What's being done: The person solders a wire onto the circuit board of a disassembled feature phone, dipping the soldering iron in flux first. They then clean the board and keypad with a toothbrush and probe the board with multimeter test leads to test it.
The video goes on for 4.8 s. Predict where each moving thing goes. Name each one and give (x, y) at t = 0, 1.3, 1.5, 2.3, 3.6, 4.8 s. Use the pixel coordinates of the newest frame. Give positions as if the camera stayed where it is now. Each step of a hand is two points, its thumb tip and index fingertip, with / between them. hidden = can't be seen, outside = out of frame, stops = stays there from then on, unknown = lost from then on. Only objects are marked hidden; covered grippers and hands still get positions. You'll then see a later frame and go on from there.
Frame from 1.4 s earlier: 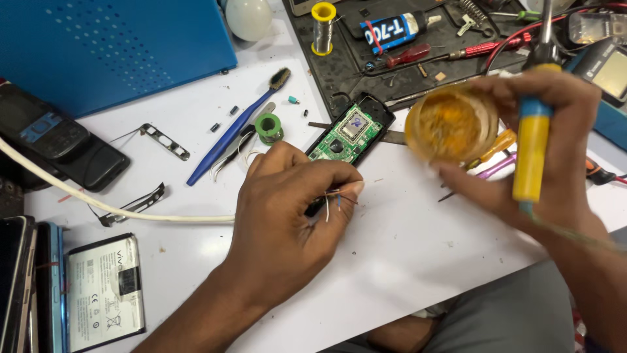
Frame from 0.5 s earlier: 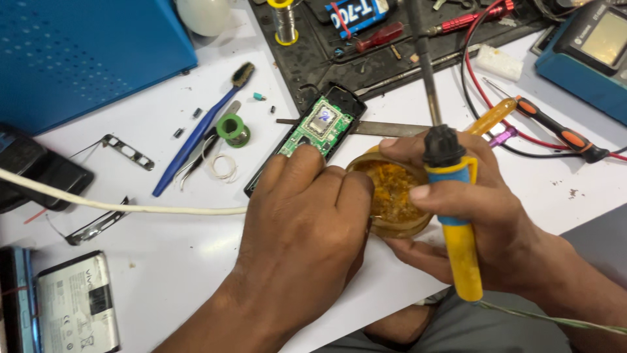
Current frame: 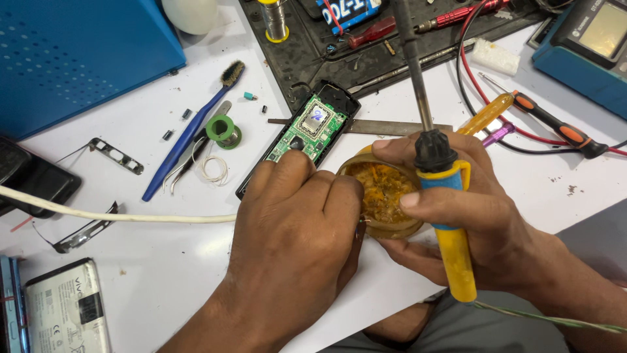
blue and yellow soldering iron: (437, 169) (407, 180) (406, 180) (407, 179) (414, 153) (457, 148)
round jar of orange flux: (382, 194) (370, 199) (369, 199) (371, 196) (375, 181) (410, 69)
white cable with thin colored wire ends: (142, 219) (126, 225) (126, 222) (122, 222) (110, 225) (29, 255)
left hand: (346, 222)/(342, 218) (329, 226)/(324, 221) (325, 222)/(325, 216) (323, 225)/(320, 222) (320, 216)/(317, 208) (199, 162)/(203, 165)
right hand: (378, 240)/(413, 204) (357, 247)/(384, 216) (355, 245)/(380, 216) (355, 245)/(380, 213) (356, 231)/(387, 183) (505, 207)/(473, 134)

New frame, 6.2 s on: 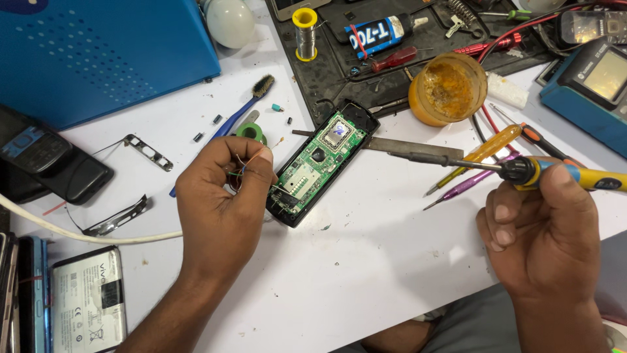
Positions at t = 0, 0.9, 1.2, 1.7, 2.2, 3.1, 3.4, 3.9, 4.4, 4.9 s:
blue and yellow soldering iron: (531, 173) (587, 165) (466, 199) (453, 217) (488, 208) (489, 183) (502, 194) (547, 196) (493, 189) (476, 190)
white cable with thin colored wire ends: (108, 240) (126, 245) (132, 242) (108, 248) stops
green solder wire spool: (251, 133) (251, 133) (251, 133) (251, 133) (250, 142) (301, 168) (310, 176) (301, 168) (302, 178) (317, 191)
left hand: (264, 154)/(269, 161) (291, 173)/(278, 153) (290, 170)/(267, 139) (221, 146)/(213, 121) (248, 162)/(238, 132) (301, 195)/(289, 156) (310, 200)/(299, 159) (299, 193)/(289, 152) (308, 201)/(293, 166) (321, 225)/(311, 195)
right hand: (568, 176)/(525, 183) (620, 181)/(575, 190) (465, 227)/(493, 203) (446, 238)/(471, 216) (489, 218)/(503, 203) (526, 186)/(489, 191) (535, 202)/(503, 203) (577, 203)/(535, 202) (531, 189)/(491, 185) (511, 185)/(474, 197)

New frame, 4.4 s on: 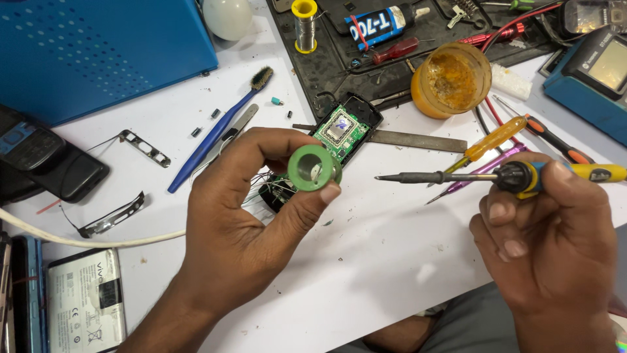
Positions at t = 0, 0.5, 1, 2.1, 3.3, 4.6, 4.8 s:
blue and yellow soldering iron: (526, 176) (507, 177) (506, 177) (530, 171) (469, 155) (546, 184) (543, 182)
green solder wire spool: (315, 169) (331, 182) (334, 182) (317, 181) (397, 219) (337, 173) (339, 174)
left hand: (332, 190)/(314, 153) (348, 216)/(334, 184) (348, 215)/(337, 187) (333, 213)/(317, 186) (413, 257)/(405, 212) (351, 190)/(342, 162) (355, 190)/(345, 163)
right hand: (569, 175)/(526, 171) (545, 172)/(506, 185) (545, 169)/(500, 189) (583, 180)/(534, 165) (438, 218)/(480, 176) (602, 180)/(540, 190) (604, 179)/(542, 188)

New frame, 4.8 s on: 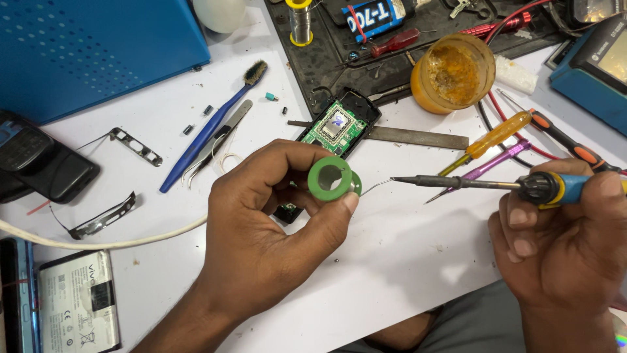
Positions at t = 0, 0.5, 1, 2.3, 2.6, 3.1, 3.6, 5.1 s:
blue and yellow soldering iron: (554, 188) (552, 188) (550, 190) (573, 196) (568, 191) (544, 187) (516, 187) (520, 186)
white cable with thin colored wire ends: (114, 244) (114, 244) (114, 244) (114, 244) (114, 244) (55, 265) (64, 259) (74, 251)
green solder wire spool: (333, 179) (334, 180) (336, 181) (189, 108) stops
left hand: (347, 203)/(337, 172) (349, 204)/(341, 173) (350, 205)/(342, 174) (188, 118)/(143, 72) (259, 203)/(251, 155) (250, 196)/(252, 189) (244, 195)/(245, 179) (266, 180)/(264, 177)
right hand: (622, 186)/(552, 196) (622, 187)/(551, 194) (618, 187)/(546, 195) outside/(570, 210) outside/(568, 201) (573, 182)/(526, 205) (531, 188)/(512, 193) (536, 182)/(510, 186)

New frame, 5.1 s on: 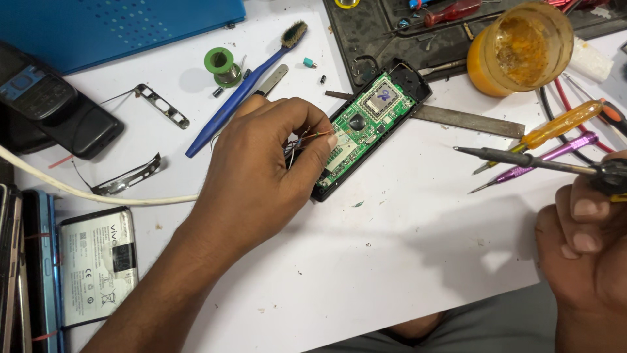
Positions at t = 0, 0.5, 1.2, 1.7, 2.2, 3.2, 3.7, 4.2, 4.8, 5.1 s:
blue and yellow soldering iron: (614, 177) (597, 169) (571, 164) (604, 165) outside (610, 177) (555, 177) (563, 228) (555, 233) (550, 237)
white cable with thin colored wire ends: (122, 201) (132, 195) (135, 179) (116, 192) (130, 196) (151, 180) (159, 177) (163, 183) stops
left hand: (328, 144)/(323, 141) (318, 144)/(319, 143) (306, 141)/(309, 137) (312, 148)/(304, 143) (323, 155)/(317, 153) (337, 143)/(337, 144) (305, 144)/(319, 139) (305, 145)/(309, 153) (294, 150)/(308, 155) (297, 152)/(313, 155)
right hand: outside/(602, 176) (605, 187)/(591, 201) (591, 204)/(587, 219) outside/(594, 176) outside/(606, 177) outside/(597, 186) (559, 215)/(543, 213) (540, 247)/(539, 240) (539, 264)/(541, 250) (530, 259)/(531, 258)

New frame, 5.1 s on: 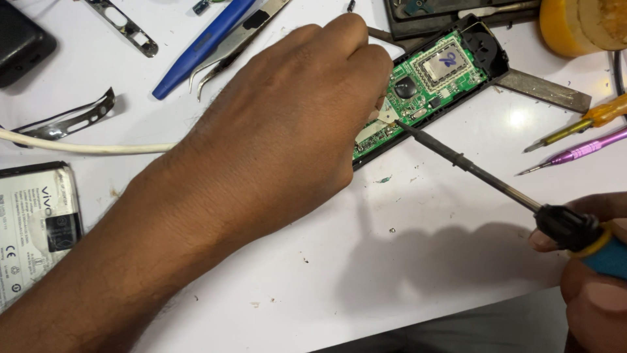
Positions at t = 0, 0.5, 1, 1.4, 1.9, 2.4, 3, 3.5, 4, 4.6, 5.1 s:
blue and yellow soldering iron: (572, 229) (600, 238) (595, 239) (569, 237) (565, 236) stops
white cable with thin colored wire ends: (98, 149) (96, 145) (93, 147) (97, 147) (97, 145) (98, 144) (93, 142) (91, 141) (89, 140) stops
left hand: (334, 108)/(358, 115) (349, 107)/(358, 115) (344, 107)/(362, 123) (346, 111)/(362, 123) (349, 112)/(365, 121) (348, 109)/(361, 129) (338, 109)/(353, 131) (337, 113)/(350, 132) (335, 110)/(351, 128) stops
right hand: (547, 251)/(545, 248) (588, 250)/(574, 238) (556, 279)/(562, 243) (563, 246)/(549, 252) (576, 233)/(543, 248) (571, 234)/(546, 250) (546, 260)/(554, 224) (562, 266)/(573, 223) (552, 262)/(564, 228) (555, 259)/(569, 229) (560, 259)/(566, 231)

